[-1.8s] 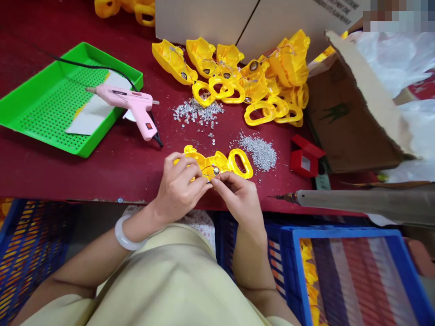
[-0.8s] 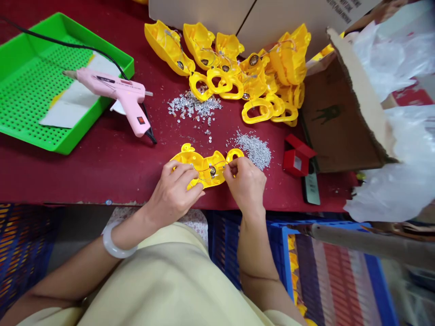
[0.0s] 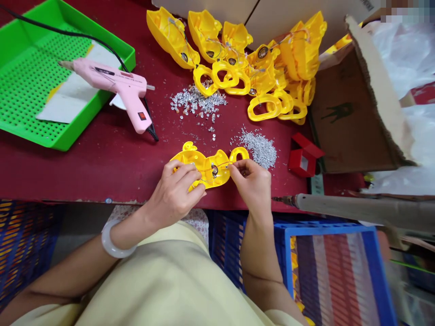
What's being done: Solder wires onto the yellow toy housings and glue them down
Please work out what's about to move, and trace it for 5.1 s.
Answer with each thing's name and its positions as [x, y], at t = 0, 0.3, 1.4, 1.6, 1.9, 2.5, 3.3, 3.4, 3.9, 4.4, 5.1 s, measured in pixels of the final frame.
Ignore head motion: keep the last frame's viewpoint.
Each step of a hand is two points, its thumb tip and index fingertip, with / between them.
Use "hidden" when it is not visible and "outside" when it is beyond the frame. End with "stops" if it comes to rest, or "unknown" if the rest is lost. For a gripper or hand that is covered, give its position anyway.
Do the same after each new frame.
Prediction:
yellow toy housing with loop handle: [208, 168] [209, 168] [209, 169] [210, 168] [210, 168] [211, 168] [210, 169] [212, 168] [189, 180] [175, 186] [177, 180]
left hand: [202, 189]/[199, 190] [204, 189]/[200, 189] [204, 189]/[202, 188] [204, 189]/[202, 188] [204, 189]/[202, 188] [205, 190]/[204, 190] [188, 155]/[188, 150] [191, 160]/[191, 154] [209, 224]/[198, 214] [201, 192]/[201, 186] [219, 191]/[220, 183]
right hand: [231, 166]/[232, 170] [229, 166]/[230, 169] [238, 174]/[228, 168] [239, 175]/[227, 169] [240, 176]/[228, 168] [235, 184]/[222, 179] [240, 199]/[236, 193] [232, 203]/[231, 196] [220, 194]/[209, 184] [221, 175]/[208, 172] [226, 185]/[224, 182]

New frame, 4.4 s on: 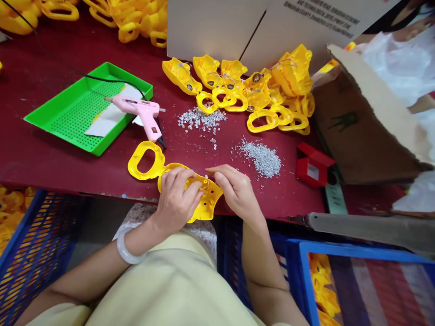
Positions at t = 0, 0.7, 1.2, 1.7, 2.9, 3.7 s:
yellow toy housing with loop handle: [178, 184] [179, 178] [181, 177] [119, 184] [58, 176] [59, 176]
pink hot glue gun: [141, 110] [141, 110] [141, 110] [141, 110] [163, 143] [163, 145]
left hand: [201, 190]/[201, 185] [215, 188]/[217, 182] [210, 184]/[215, 185] [152, 180]/[160, 176] [91, 152]/[99, 151] [91, 153]/[100, 152]
right hand: [217, 174]/[207, 174] [223, 185]/[222, 182] [223, 184]/[223, 185] [168, 141]/[173, 137] [145, 160]/[151, 161] [141, 160]/[158, 169]

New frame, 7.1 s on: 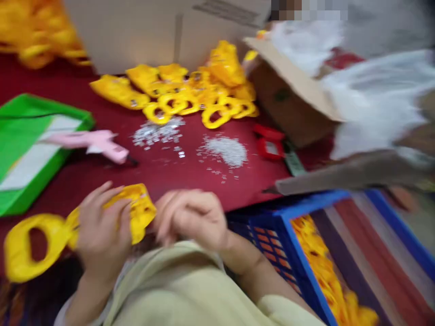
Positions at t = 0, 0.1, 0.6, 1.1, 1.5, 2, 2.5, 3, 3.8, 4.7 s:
yellow toy housing with loop handle: hidden [82, 227] [62, 240] [61, 241] [62, 242] [63, 241] [57, 243] [60, 240] [71, 237] [101, 230]

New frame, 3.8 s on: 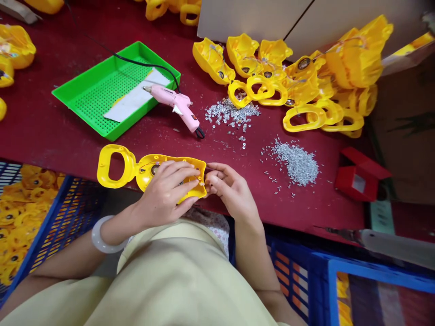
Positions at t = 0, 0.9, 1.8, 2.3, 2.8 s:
yellow toy housing with loop handle: [156, 173] [166, 178] outside outside outside
left hand: [195, 195]/[201, 186] [150, 198]/[149, 158] outside unknown
right hand: [210, 177]/[208, 167] [232, 182]/[232, 173] [215, 184]/[219, 176] [231, 161]/[228, 158] [276, 72]/[274, 69]

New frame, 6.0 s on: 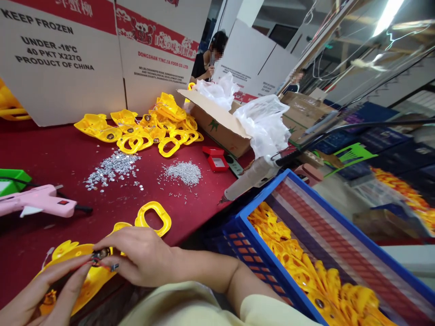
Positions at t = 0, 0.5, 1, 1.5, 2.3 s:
right hand: [94, 270]/[93, 251] [103, 265]/[107, 253] [119, 258]/[120, 251] [123, 259]/[118, 257] [119, 258]/[115, 257]

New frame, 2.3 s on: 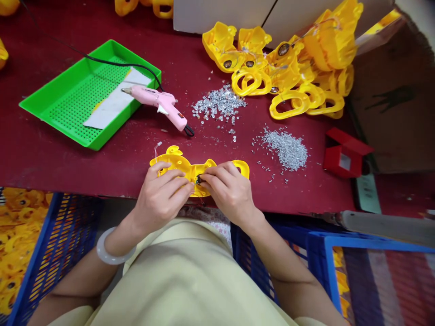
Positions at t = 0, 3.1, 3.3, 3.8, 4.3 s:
yellow toy housing with loop handle: [192, 174] [197, 163] stops
gray electric screwdriver: [389, 226] [374, 198] outside [368, 265] [367, 266]
right hand: [204, 183]/[200, 179] [388, 197]/[392, 191] outside unknown

